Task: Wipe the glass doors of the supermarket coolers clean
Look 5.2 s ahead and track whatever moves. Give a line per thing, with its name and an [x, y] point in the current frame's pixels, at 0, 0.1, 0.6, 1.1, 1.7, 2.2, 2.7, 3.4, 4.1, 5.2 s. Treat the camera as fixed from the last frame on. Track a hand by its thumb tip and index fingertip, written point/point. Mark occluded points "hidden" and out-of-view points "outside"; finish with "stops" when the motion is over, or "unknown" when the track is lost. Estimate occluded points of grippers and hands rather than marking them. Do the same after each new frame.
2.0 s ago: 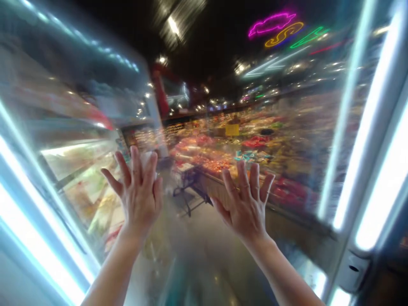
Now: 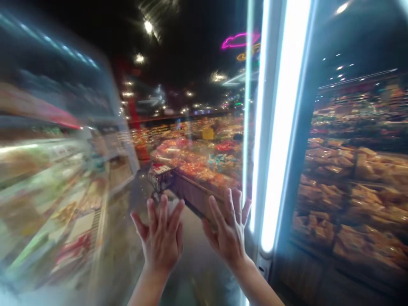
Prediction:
white cleaning wipe: [169, 208] [165, 231] [140, 195] [82, 223] [46, 257] hidden hidden [75, 115] outside outside
left hand: [178, 221]/[182, 205] [179, 224]/[184, 209] [156, 216]/[154, 198] [103, 235]/[87, 219] [66, 251]/[40, 240] unknown
right hand: [206, 214]/[213, 197] [203, 213]/[210, 196] [188, 211]/[192, 192] [159, 220]/[157, 205] [149, 218]/[148, 204] [163, 211]/[165, 195] [193, 185]/[197, 163] [192, 167]/[186, 137] [91, 178]/[68, 148] [49, 151]/[7, 100]

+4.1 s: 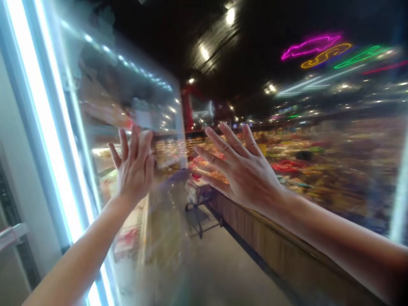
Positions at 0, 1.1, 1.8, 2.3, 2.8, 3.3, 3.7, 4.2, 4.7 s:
white cleaning wipe: [142, 140] [137, 114] [197, 104] [271, 98] [296, 127] [189, 121] [143, 143] [136, 177] [144, 172]
left hand: [154, 165]/[155, 139] [143, 142]/[147, 116] [195, 138]/[214, 109] [263, 131]/[296, 97] [282, 139]/[326, 109] [196, 158]/[211, 128] [151, 170]/[155, 144] [134, 183]/[136, 160] [153, 197]/[153, 176]
right hand: [203, 177]/[195, 150] [174, 151]/[165, 113] [231, 155]/[227, 98] [308, 157]/[325, 88] [318, 154]/[344, 86] [266, 185]/[267, 133] [211, 197]/[199, 152] [170, 211]/[152, 173] [198, 205]/[186, 165]

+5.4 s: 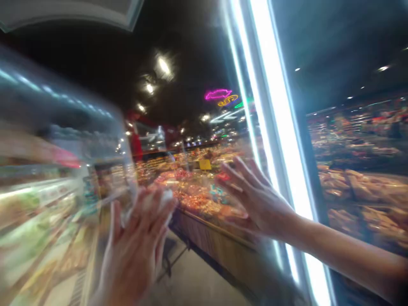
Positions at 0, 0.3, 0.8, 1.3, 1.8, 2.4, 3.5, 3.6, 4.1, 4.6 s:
white cleaning wipe: [163, 202] [205, 237] [154, 224] [107, 304] outside [3, 270] [197, 292] [188, 281] [102, 279] [29, 265]
left hand: [171, 235]/[180, 207] [206, 248]/[219, 222] [173, 263]/[182, 238] [117, 301]/[110, 277] outside [39, 298]/[19, 267] [198, 300]/[214, 276] [181, 300]/[198, 276] outside/[123, 279] [49, 298]/[39, 270]
right hand: [219, 231]/[211, 193] [232, 248]/[224, 201] [234, 246]/[237, 207] [194, 260]/[207, 228] [165, 281]/[179, 249] [136, 268]/[139, 232] [228, 284]/[216, 255] [220, 276]/[207, 248] [162, 286]/[153, 253] [90, 295]/[76, 260]

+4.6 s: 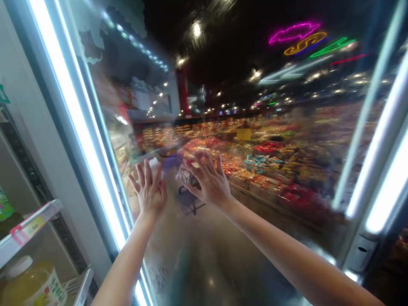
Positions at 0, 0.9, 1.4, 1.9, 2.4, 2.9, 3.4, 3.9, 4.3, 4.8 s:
white cleaning wipe: [153, 167] [199, 163] [212, 126] [187, 100] [202, 155] [282, 97] [289, 145] [273, 153] [237, 174] [231, 221]
left hand: [163, 186]/[161, 169] [157, 182]/[156, 166] [170, 167]/[167, 147] [159, 166]/[154, 146] [164, 166]/[157, 146] unknown
right hand: [187, 189]/[186, 166] [194, 203]/[176, 177] [205, 176]/[188, 147] [173, 162]/[161, 124] [203, 188]/[183, 156] [243, 155]/[245, 118] [260, 168]/[279, 133] [242, 183]/[262, 155] [215, 195]/[228, 173] [214, 224]/[221, 207]

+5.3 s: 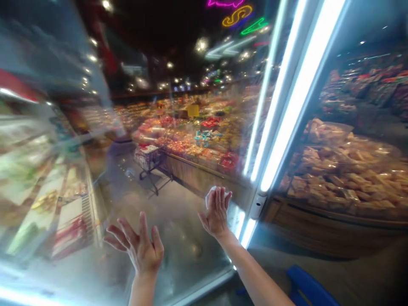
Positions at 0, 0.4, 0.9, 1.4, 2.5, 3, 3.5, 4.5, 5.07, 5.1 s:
white cleaning wipe: [215, 199] [240, 176] [235, 154] [191, 196] [179, 161] [221, 158] [217, 85] [77, 148] [75, 168] [82, 189]
left hand: [152, 226]/[137, 213] [173, 210]/[163, 196] [165, 218]/[156, 205] [133, 237]/[113, 227] [126, 219]/[104, 209] [165, 185]/[160, 170] [152, 170]/[144, 146] [30, 194]/outside [13, 219]/outside [23, 222]/outside
right hand: [200, 203]/[212, 185] [221, 189]/[237, 167] [213, 180]/[224, 157] [173, 207]/[184, 188] [163, 198]/[159, 173] [211, 175]/[209, 143] [195, 149]/[195, 97] [60, 209]/[7, 162] [54, 230]/[4, 196] [72, 230]/[28, 202]

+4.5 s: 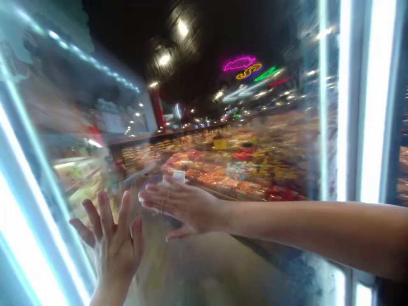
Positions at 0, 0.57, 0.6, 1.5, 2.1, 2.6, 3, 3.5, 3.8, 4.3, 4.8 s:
white cleaning wipe: [174, 180] [166, 196] [169, 215] [311, 227] outside outside outside outside outside outside outside
left hand: [137, 216]/[127, 194] [129, 236]/[110, 210] [133, 240]/[117, 213] [222, 285]/[233, 266] outside outside outside outside outside outside outside
right hand: [160, 232]/[140, 190] [151, 253]/[129, 215] [162, 256]/[138, 222] [285, 253]/[300, 225] outside outside outside outside outside outside outside

